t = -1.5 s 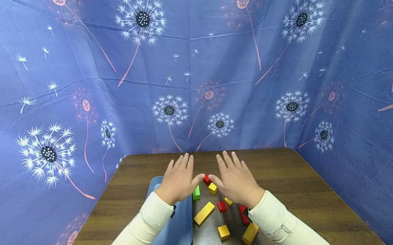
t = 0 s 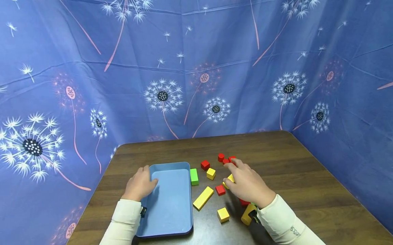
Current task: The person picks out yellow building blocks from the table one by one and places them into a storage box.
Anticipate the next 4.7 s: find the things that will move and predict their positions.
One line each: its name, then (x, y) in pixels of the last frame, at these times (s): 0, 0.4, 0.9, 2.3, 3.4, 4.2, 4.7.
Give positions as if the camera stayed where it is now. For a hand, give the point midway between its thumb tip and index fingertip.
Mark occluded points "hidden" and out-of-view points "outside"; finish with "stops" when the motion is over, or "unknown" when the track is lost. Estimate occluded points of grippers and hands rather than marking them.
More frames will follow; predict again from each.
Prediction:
small yellow cube: (211, 174) (211, 174) (211, 174) (210, 174) (201, 171) (185, 180) (178, 191)
right hand: (228, 175) (227, 178) (221, 177) (216, 178) (206, 175) (190, 185) (184, 195)

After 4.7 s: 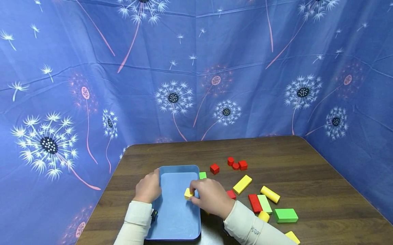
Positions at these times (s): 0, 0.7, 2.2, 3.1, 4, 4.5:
small yellow cube: (189, 194) (188, 199) (189, 202) stops
right hand: (194, 198) (194, 204) (201, 197) (216, 188) (231, 185) (235, 187)

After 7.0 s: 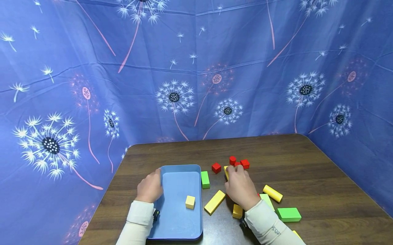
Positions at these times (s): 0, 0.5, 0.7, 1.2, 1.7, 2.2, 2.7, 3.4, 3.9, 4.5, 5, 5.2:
long yellow rectangular block: (227, 172) (217, 173) (211, 172) (200, 174) (190, 180) (186, 183) (185, 185) (185, 189) stops
right hand: (233, 178) (222, 178) (217, 178) (205, 180) (195, 187) (192, 190) stops

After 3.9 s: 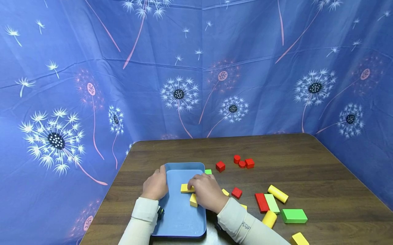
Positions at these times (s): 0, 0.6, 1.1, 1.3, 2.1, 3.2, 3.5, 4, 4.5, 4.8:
long yellow rectangular block: (225, 193) (225, 193) (225, 193) (225, 193) (225, 193) (225, 193) (217, 200) (216, 202) (214, 201) (212, 198)
right hand: (196, 191) (197, 191) (197, 192) (196, 191) (216, 188) (222, 199) (219, 204) (215, 212) (217, 207) (215, 203)

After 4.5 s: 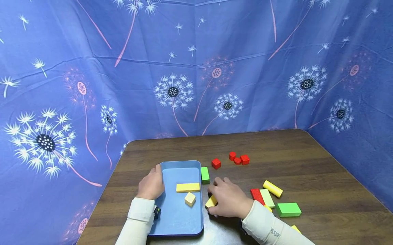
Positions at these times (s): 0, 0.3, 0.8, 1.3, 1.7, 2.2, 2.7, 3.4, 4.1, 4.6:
small yellow cube: (190, 199) (190, 199) (190, 199) (190, 199) (190, 199) (190, 199) (190, 199) (190, 199) (187, 193) (187, 191)
long yellow rectangular block: (212, 200) (211, 198) (201, 196) (194, 202) (193, 205) (194, 205) (193, 209) stops
right hand: (213, 204) (212, 201) (203, 200) (196, 207) (195, 210) (194, 211) (192, 214) (191, 219) stops

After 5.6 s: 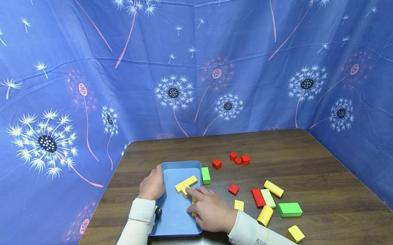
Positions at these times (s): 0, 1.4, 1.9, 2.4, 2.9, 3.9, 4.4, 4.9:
right hand: (195, 216) (197, 217) (202, 210) (217, 212) (230, 211) (246, 212) (246, 212) (243, 211)

